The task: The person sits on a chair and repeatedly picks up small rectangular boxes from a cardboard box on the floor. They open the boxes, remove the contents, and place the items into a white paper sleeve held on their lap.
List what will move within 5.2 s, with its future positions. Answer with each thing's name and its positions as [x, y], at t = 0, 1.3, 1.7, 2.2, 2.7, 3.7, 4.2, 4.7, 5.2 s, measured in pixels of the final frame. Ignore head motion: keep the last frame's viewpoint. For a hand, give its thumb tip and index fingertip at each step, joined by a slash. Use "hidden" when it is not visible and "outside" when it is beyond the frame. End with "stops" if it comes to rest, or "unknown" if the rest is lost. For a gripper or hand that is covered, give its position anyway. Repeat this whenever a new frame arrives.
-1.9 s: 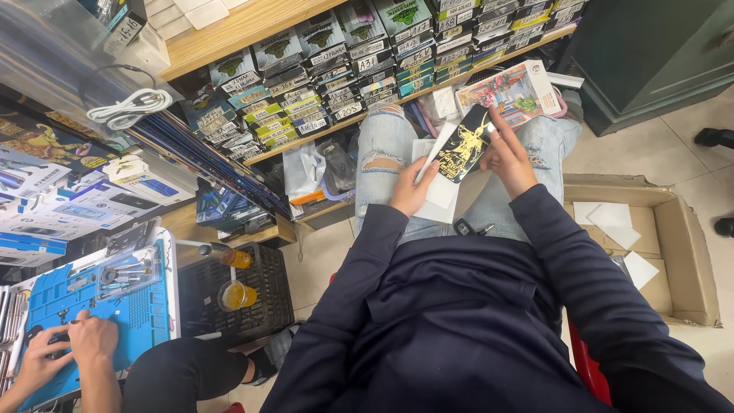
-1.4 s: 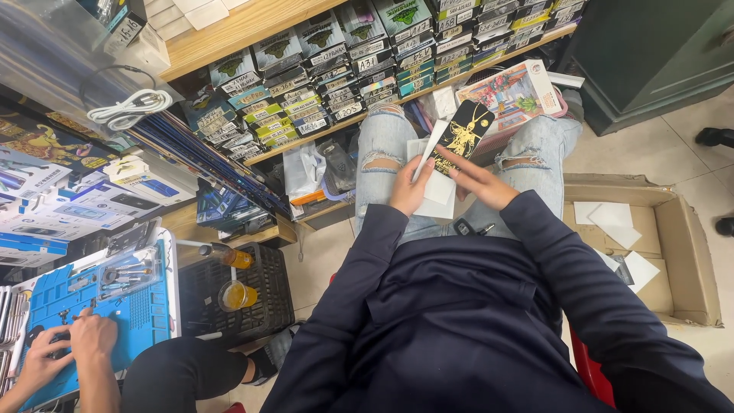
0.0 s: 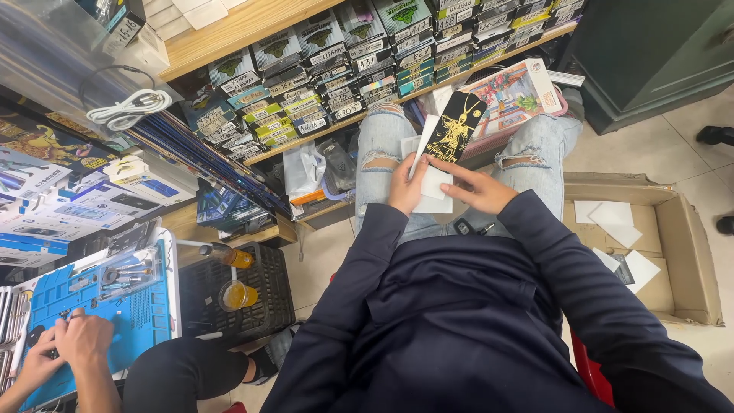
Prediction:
black screen protector with gold warrior print: [455, 127] [472, 145] [485, 133] [496, 122] [477, 136] [465, 140] hidden hidden hidden
white paper sleeve: [424, 142] [447, 173] [447, 179] [451, 183] [451, 184] [448, 185] [449, 187] [458, 167] [557, 125]
stack of white paper sleeves: [431, 190] [434, 201] [425, 168] [426, 165] [425, 163] [426, 163] [425, 164] [430, 189] [428, 177]
left hand: [426, 156]/[432, 162] [444, 163]/[446, 163] [445, 163]/[445, 163] [443, 168]/[443, 174] [445, 166]/[446, 173] [443, 169]/[443, 174] [440, 167]/[441, 173] [445, 166]/[444, 165] [434, 163]/[443, 169]
right hand: [442, 184]/[430, 160] [472, 147]/[471, 142] [490, 137]/[489, 139] [496, 129]/[498, 123] [474, 148]/[476, 138] [468, 162]/[475, 128] [459, 165]/[457, 148] [463, 165]/[463, 146] [568, 125]/[569, 124]

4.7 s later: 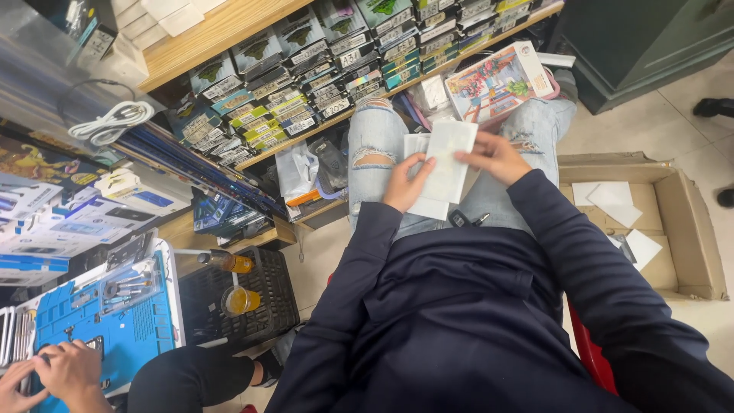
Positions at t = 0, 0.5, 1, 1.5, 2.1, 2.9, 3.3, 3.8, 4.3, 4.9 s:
black screen protector with gold ape logo: hidden hidden hidden hidden hidden hidden hidden [488, 129] [519, 108] [464, 144]
white paper sleeve: [450, 159] [565, 106] [629, 246] [605, 246] stops
white paper sleeve: hidden [430, 176] [433, 177] [433, 177] [438, 180] [445, 170] [445, 174] [449, 166] [440, 157] [442, 174]
stack of white paper sleeves: [422, 184] [420, 171] [425, 171] [426, 171] [422, 167] [422, 178] [423, 182] [427, 190] [423, 191] [426, 198]
left hand: [436, 160]/[435, 158] [425, 157]/[435, 162] [429, 157]/[438, 161] [428, 159]/[439, 161] [434, 169]/[434, 156] [446, 174]/[435, 155] [451, 171]/[445, 166] [445, 168]/[439, 177] [433, 157]/[434, 163] [445, 167]/[446, 167]
right hand: [454, 157]/[453, 138] [559, 109]/[560, 108] [620, 252]/[634, 257] [591, 261]/[605, 265] [523, 113]/[518, 107] [472, 127]/[469, 127] [465, 135]/[461, 142] [509, 110]/[503, 117] [540, 100]/[537, 112] [474, 125]/[476, 118]

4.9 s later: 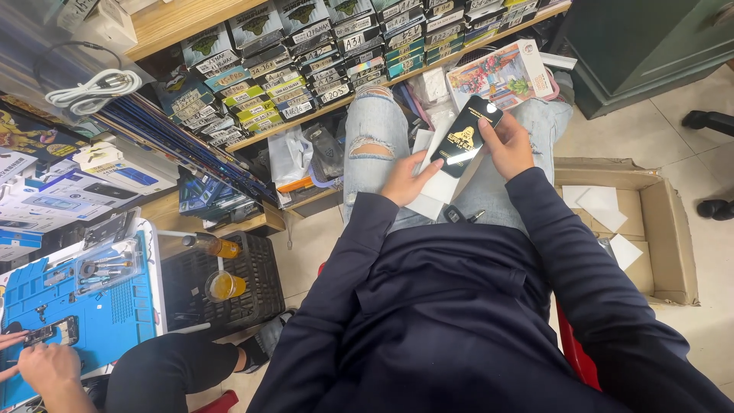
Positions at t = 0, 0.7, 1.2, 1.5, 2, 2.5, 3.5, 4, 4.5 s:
black screen protector with gold ape logo: [466, 137] [447, 119] [458, 132] [462, 136] [457, 125] [461, 137] [457, 130] [443, 117] [456, 129]
white paper sleeve: [442, 166] [424, 148] [435, 162] [436, 164] [432, 159] [435, 164] [433, 159] [423, 146] [432, 160]
left hand: [446, 159]/[446, 159] [426, 147]/[431, 149] [439, 154]/[440, 155] [442, 158]/[445, 161] [433, 153]/[437, 152] [442, 157]/[445, 162] [437, 152]/[439, 153] [426, 147]/[430, 148] [436, 152]/[439, 152]
right hand: [477, 118]/[479, 111] [443, 160]/[427, 143] [474, 127]/[461, 106] [485, 120]/[480, 93] [441, 159]/[426, 144] [483, 118]/[483, 90] [484, 118]/[486, 89] [444, 165]/[430, 147] [480, 121]/[484, 91]

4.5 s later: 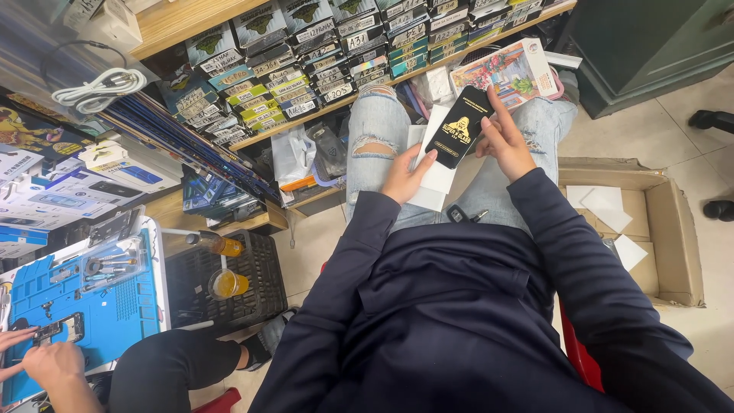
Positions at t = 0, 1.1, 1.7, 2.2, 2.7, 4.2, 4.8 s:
right hand: [484, 120]/[489, 89] [481, 122]/[465, 114] [452, 154]/[438, 142] [479, 124]/[469, 105] [464, 135]/[456, 109] [444, 159]/[431, 145] [489, 117]/[499, 88]

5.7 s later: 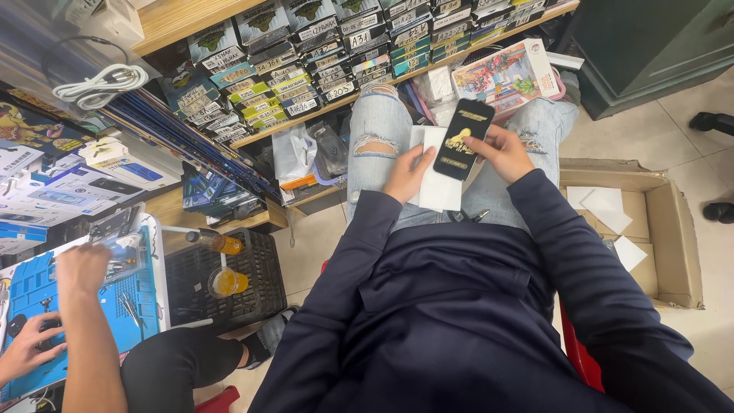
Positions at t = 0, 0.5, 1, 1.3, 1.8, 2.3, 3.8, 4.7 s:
black screen protector with gold ape logo: [463, 139] [497, 109] [473, 126] [469, 129] hidden hidden hidden hidden
white paper sleeve: [440, 172] [445, 178] [443, 177] [443, 177] [440, 177] [453, 159] [586, 269] hidden
stack of white paper sleeves: [419, 172] [426, 149] [425, 146] [425, 145] [423, 145] [425, 182] [432, 150] [426, 145]
left hand: [437, 148]/[442, 146] [447, 160]/[448, 161] [447, 157]/[448, 158] [446, 156]/[447, 156] [442, 154]/[443, 156] [444, 152]/[444, 155] [447, 156]/[453, 158] [442, 161]/[442, 143]
right hand: [462, 138]/[464, 134] [499, 112]/[500, 108] [470, 134]/[477, 112] [476, 131]/[490, 97] [456, 160]/[453, 143] [455, 155]/[456, 148] [580, 273]/[590, 275] [488, 117]/[488, 111]

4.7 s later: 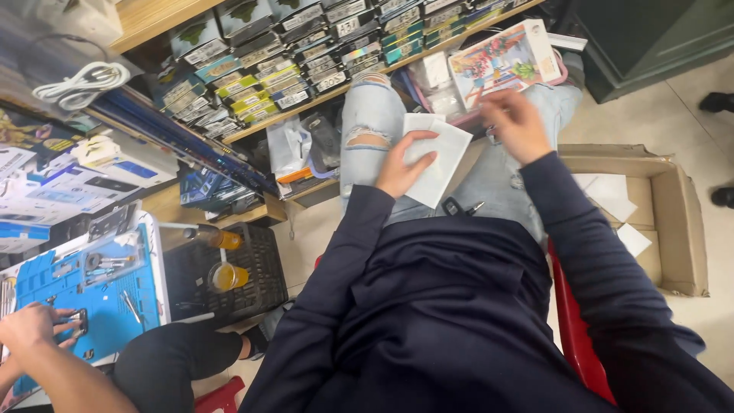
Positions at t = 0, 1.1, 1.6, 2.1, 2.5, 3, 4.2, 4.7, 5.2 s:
black screen protector with gold ape logo: hidden hidden hidden hidden [485, 115] [497, 101] [454, 121] [443, 108] [456, 118]
white paper sleeve: [437, 164] [444, 150] [445, 152] [445, 149] [446, 152] [443, 147] [427, 159] [413, 129] [426, 157]
stack of white paper sleeves: [419, 135] [421, 164] [422, 165] [421, 165] [422, 168] [419, 168] [418, 179] [417, 171] [418, 179]
left hand: [436, 152]/[435, 133] [447, 160]/[438, 140] [447, 161]/[436, 141] [445, 158]/[435, 153] [443, 156]/[434, 153] [438, 149]/[434, 154] [429, 147]/[436, 144] [424, 138]/[428, 144] [432, 145]/[436, 150]
right hand: [483, 105]/[484, 98] [472, 115]/[465, 119] [464, 122]/[464, 126] [468, 115]/[466, 118] [496, 100]/[490, 108] [514, 88]/[511, 99] [469, 118]/[483, 78] [431, 160]/[421, 128] [462, 125]/[454, 93]

